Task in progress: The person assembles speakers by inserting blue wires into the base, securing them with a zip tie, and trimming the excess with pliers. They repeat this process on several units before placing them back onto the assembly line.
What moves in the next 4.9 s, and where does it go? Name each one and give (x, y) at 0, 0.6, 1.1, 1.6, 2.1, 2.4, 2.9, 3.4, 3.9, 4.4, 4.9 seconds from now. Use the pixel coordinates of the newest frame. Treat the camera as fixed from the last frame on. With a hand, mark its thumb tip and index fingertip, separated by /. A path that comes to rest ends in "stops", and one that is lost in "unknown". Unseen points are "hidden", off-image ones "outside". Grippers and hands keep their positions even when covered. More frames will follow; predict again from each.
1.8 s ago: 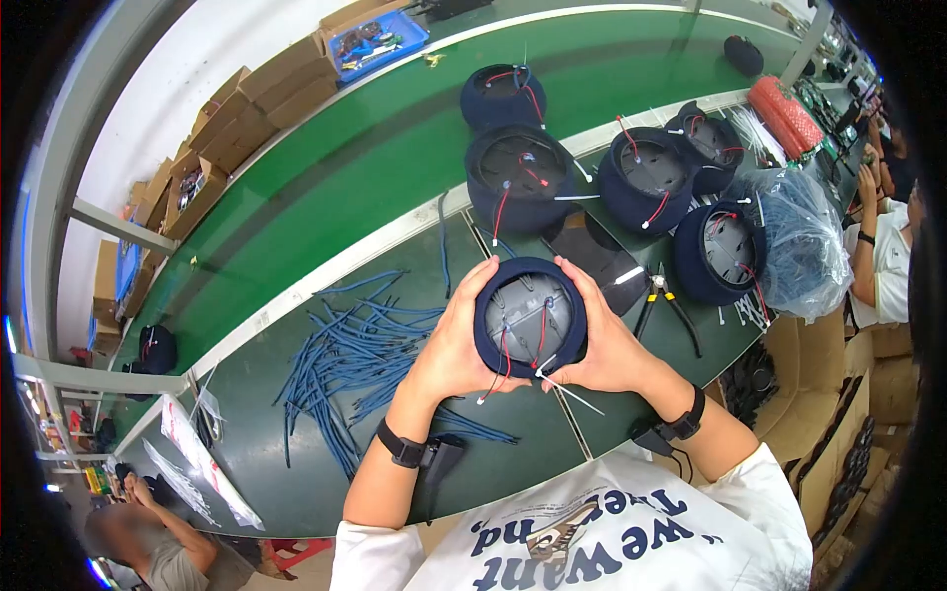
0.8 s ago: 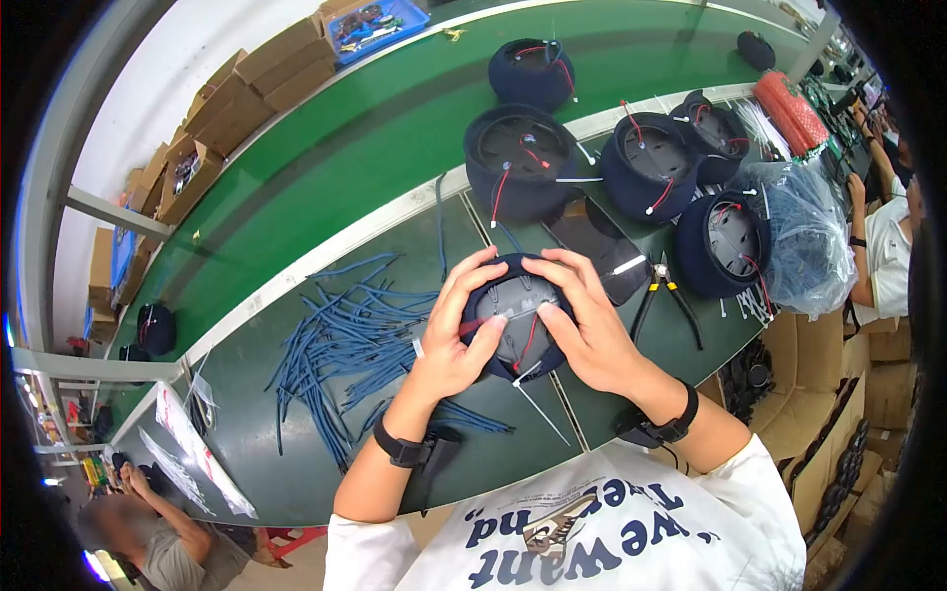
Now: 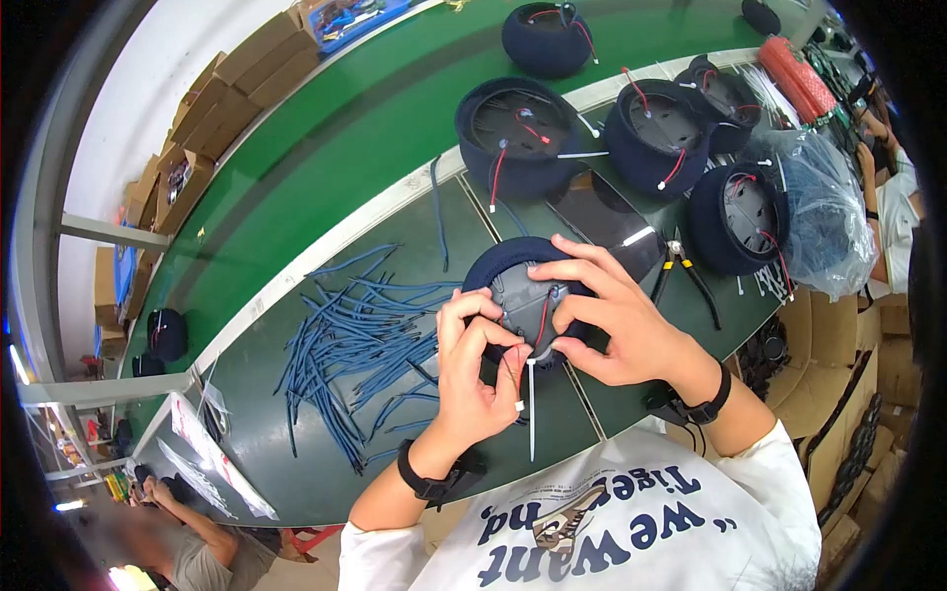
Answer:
left hand: (526, 346)/(513, 341) (457, 391)/(447, 379) (525, 379)/(545, 369) (511, 375)/(512, 347) (514, 352)/(495, 349) (446, 338)/(450, 265) (480, 289)/(502, 241) (499, 321)/(511, 263) (502, 335)/(512, 274) (498, 340)/(489, 275) (423, 364)/(420, 352)
right hand: (564, 345)/(570, 330) (536, 427)/(571, 390) (572, 395)/(583, 391) (598, 383)/(612, 375) (555, 339)/(567, 327) (569, 280)/(557, 245) (556, 246)/(519, 238) (548, 310)/(530, 269) (525, 355)/(546, 354) (557, 305)/(540, 271) (593, 473)/(575, 462)

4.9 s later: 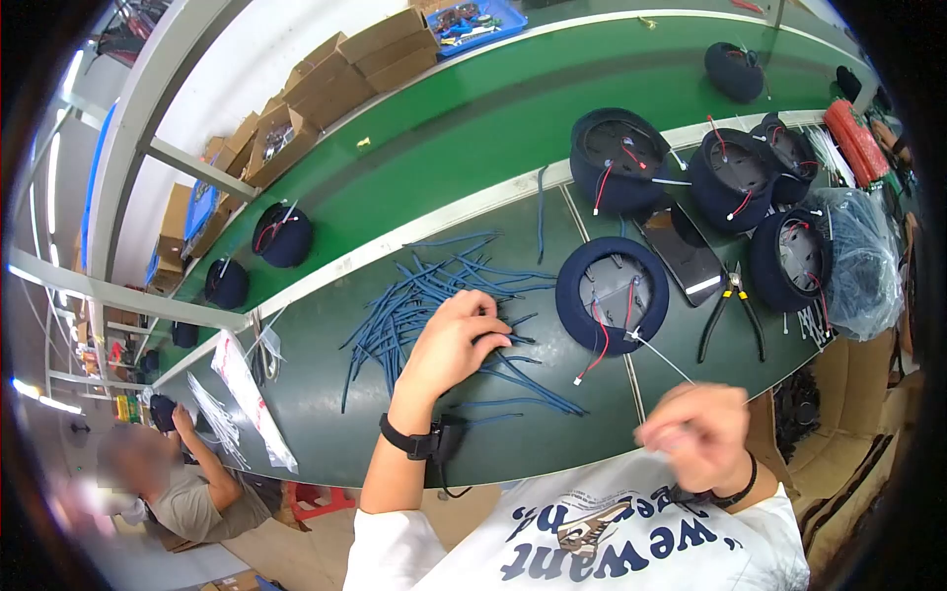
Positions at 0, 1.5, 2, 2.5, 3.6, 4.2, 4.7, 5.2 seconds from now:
navy fabric-covered speaker: (611, 295) (611, 295) (609, 314) (619, 302) (597, 292) (590, 287) (591, 287) (603, 297)
blue wire sleeve: (500, 328) (664, 347) (679, 344) (664, 351) hidden (642, 325) (640, 320) (662, 334)
left hand: (506, 339)/(506, 327) (631, 384)/(637, 320) (594, 379)/(607, 287) (619, 355)/(627, 303) (607, 341)/(609, 301) (604, 340)/(608, 297) (610, 337)/(609, 300) (610, 358)/(612, 295)
right hand: (660, 428)/(643, 423) (639, 353)/(633, 340) (656, 348)/(659, 337) (640, 352)/(643, 345) (639, 353)/(633, 335) (631, 367)/(636, 335) (626, 366)/(630, 336) (649, 358)/(639, 335)

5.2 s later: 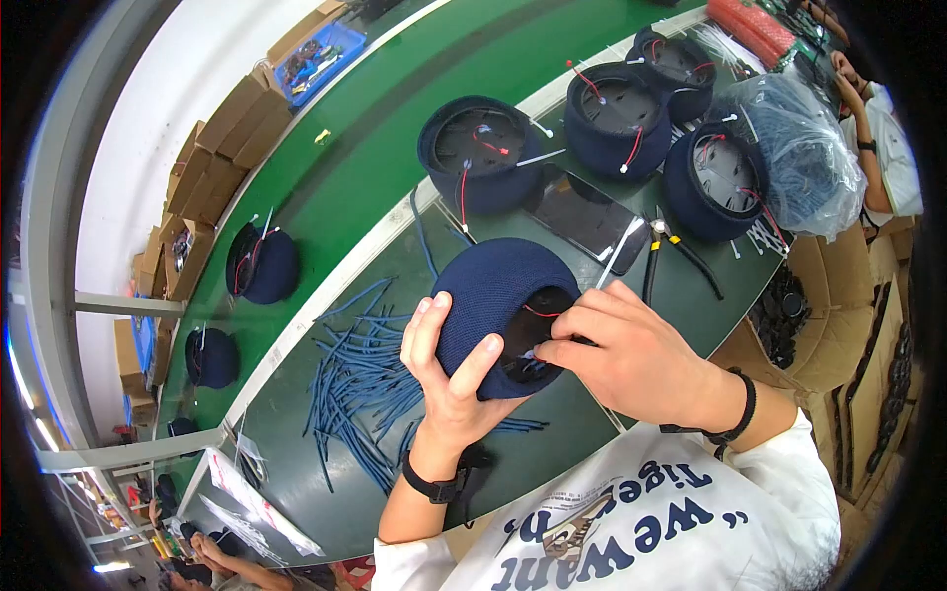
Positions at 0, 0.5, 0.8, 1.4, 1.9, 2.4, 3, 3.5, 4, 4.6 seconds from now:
navy fabric-covered speaker: (505, 316) (500, 317) (499, 318) (497, 318) (491, 318) (498, 318) (494, 320) (483, 315) (269, 270) (263, 238)
navy fabric-covered speaker: (262, 263) (262, 263) (262, 263) (262, 263) (262, 263) (262, 263) (262, 263) (262, 263) (262, 263) (321, 146)
blue wire sleeve: (577, 341) hidden hidden hidden hidden (585, 366) (584, 368) (536, 365) (268, 248) hidden
left hand: (538, 372)/(491, 336) (539, 373)/(476, 338) (540, 375)/(473, 341) (539, 369)/(478, 343) (528, 363)/(485, 349) (540, 367)/(476, 345) (532, 366)/(475, 359) (522, 361)/(478, 342) (313, 277)/(223, 281) (371, 179)/(291, 132)
right hand: (571, 372)/(550, 354) (567, 375)/(555, 352) (566, 380)/(552, 356) (562, 373)/(547, 358) (558, 368)/(543, 357) (552, 363)/(554, 354) (552, 367)/(546, 354) (537, 402)/(517, 353) (531, 335)/(519, 308) (520, 362)/(513, 338)

